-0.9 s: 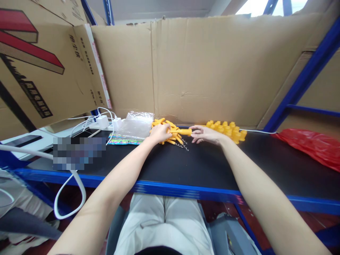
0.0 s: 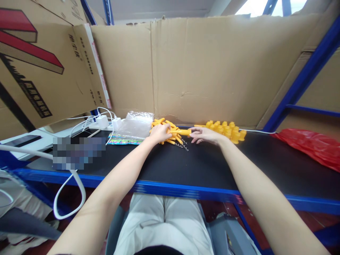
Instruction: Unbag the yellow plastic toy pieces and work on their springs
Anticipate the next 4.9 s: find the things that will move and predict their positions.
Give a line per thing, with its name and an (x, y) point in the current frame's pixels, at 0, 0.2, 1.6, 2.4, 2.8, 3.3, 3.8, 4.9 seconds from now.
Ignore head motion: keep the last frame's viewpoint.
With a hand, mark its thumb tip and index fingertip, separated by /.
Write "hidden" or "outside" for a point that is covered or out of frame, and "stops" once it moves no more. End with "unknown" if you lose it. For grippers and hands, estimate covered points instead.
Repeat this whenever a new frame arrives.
yellow corkscrew with sleeve: (182, 132) (182, 131) (183, 132) (185, 131) (184, 131) (182, 130) (202, 116) (201, 128)
left hand: (170, 134)/(169, 131) (171, 134)/(170, 131) (173, 135)/(171, 131) (174, 133)/(173, 128) (173, 134)/(172, 130) (171, 133)/(170, 129) (170, 129)/(172, 118) (171, 131)/(172, 130)
right hand: (189, 135)/(188, 132) (189, 134)/(189, 132) (183, 137)/(182, 131) (185, 135)/(185, 135) (184, 136)/(183, 133) (185, 136)/(184, 130) (201, 119)/(207, 116) (198, 131)/(201, 128)

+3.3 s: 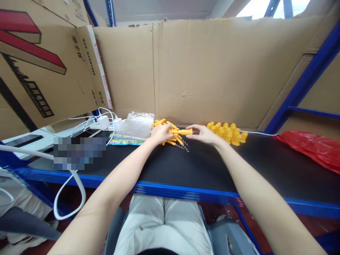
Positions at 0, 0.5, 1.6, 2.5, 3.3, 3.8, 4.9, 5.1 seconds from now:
yellow corkscrew with sleeve: (183, 132) (203, 117) (202, 129) stops
yellow plastic corkscrew sleeve: hidden hidden hidden (227, 139) (203, 140) (195, 139) (192, 136) (193, 135)
left hand: (172, 134)/(171, 130) (171, 130)/(172, 119) (171, 132)/(173, 131) (167, 145)/(171, 144) (166, 139)/(171, 137) (173, 139)/(180, 137) (171, 131)/(171, 129) (171, 131)/(170, 130)
right hand: (186, 137)/(185, 131) (202, 121)/(208, 118) (199, 133)/(202, 129) (224, 137)/(225, 133) (199, 140)/(200, 139) (193, 141)/(196, 139) (192, 140)/(190, 136) (195, 139)/(192, 136)

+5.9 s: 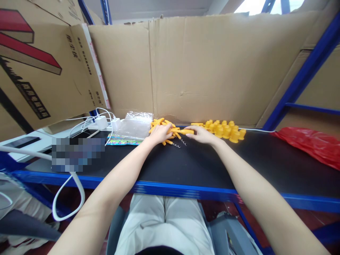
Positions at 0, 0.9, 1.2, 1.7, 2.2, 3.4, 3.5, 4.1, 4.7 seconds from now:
yellow T-handle with metal spiral: (174, 130) (173, 130) (173, 130) (173, 130) (173, 129) (173, 130) (173, 130) (173, 130) (195, 114)
yellow plastic corkscrew sleeve: (188, 132) (186, 130) (186, 130) (185, 130) (185, 131) (185, 132) (185, 132) (185, 131) (207, 119)
right hand: (186, 135)/(183, 130) (188, 134)/(189, 128) (188, 126)/(190, 134) (188, 133)/(189, 129) (188, 131)/(188, 131) (187, 134)/(188, 133) (187, 131)/(188, 134) (188, 129)/(187, 133) (202, 121)/(207, 117)

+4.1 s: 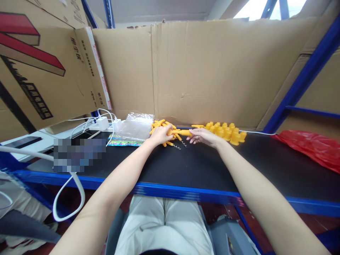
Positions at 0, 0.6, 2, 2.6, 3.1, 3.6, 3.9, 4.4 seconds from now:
yellow T-handle with metal spiral: (174, 132) (196, 116) (198, 128) stops
yellow plastic corkscrew sleeve: (186, 132) (208, 121) (204, 132) (205, 133) (201, 133) stops
left hand: (173, 136)/(172, 131) (173, 134)/(175, 126) (173, 136)/(176, 130) (173, 136)/(176, 130) (173, 136)/(176, 130) (173, 136)/(175, 131) (173, 136)/(173, 137) (169, 145)/(172, 145)
right hand: (188, 131)/(188, 135) (202, 123)/(208, 119) (198, 135)/(200, 133) (204, 138)/(204, 129) (202, 136)/(202, 132) (199, 135)/(201, 130) (201, 133)/(203, 128) (220, 136)/(216, 132)

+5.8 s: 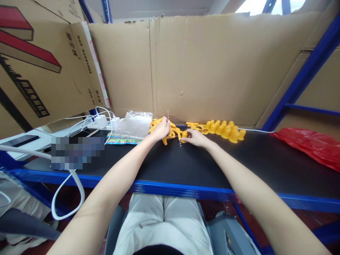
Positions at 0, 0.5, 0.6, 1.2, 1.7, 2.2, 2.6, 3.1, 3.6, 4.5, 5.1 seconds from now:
yellow T-handle with metal spiral: (167, 122) (165, 119) (164, 119) (167, 119) (173, 129) stops
yellow plastic corkscrew sleeve: (184, 136) (178, 135) (177, 135) (188, 128) (192, 132) (190, 133) (187, 131) (187, 132) (188, 131) (186, 130) (185, 130)
left hand: (169, 122)/(169, 124) (167, 117)/(168, 117) (166, 116)/(167, 117) (170, 120)/(173, 122) (172, 133)/(170, 130) stops
right hand: (182, 139)/(185, 138) (176, 140)/(174, 137) (176, 140)/(174, 137) (185, 133)/(185, 130) (194, 136)/(191, 133) (191, 136)/(189, 133) (186, 134)/(182, 130) (185, 135)/(180, 132) (187, 136)/(183, 130) (188, 132)/(189, 129) (188, 134)/(187, 129)

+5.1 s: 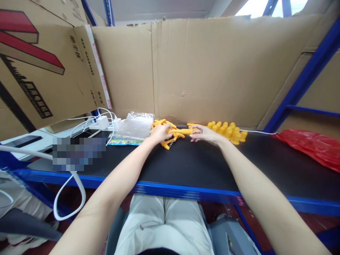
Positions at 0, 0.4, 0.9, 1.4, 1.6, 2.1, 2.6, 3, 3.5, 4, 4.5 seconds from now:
yellow T-handle with metal spiral: (174, 131) (174, 130) (174, 131) (174, 131) (174, 131) (175, 130) (175, 130) (175, 131) (176, 131) (174, 123) (191, 118)
yellow plastic corkscrew sleeve: (186, 131) (186, 132) (186, 132) (186, 132) (186, 132) (187, 132) (187, 132) (188, 131) (189, 132) (189, 125) (202, 122)
left hand: (172, 134)/(171, 130) (174, 134)/(171, 130) (173, 134)/(171, 130) (171, 134)/(170, 131) (171, 133)/(171, 130) (172, 133)/(172, 129) (171, 133)/(172, 129) (173, 134)/(173, 130) (173, 133)/(174, 129) (172, 129)/(170, 116) (170, 130)/(171, 124)
right hand: (189, 135)/(189, 130) (189, 130)/(189, 134) (188, 130)/(191, 136) (187, 134)/(188, 131) (188, 133)/(189, 132) (188, 127)/(190, 134) (188, 126)/(186, 132) (184, 135)/(183, 132) (184, 136)/(184, 134) (189, 129)/(191, 123) (193, 123)/(199, 121)

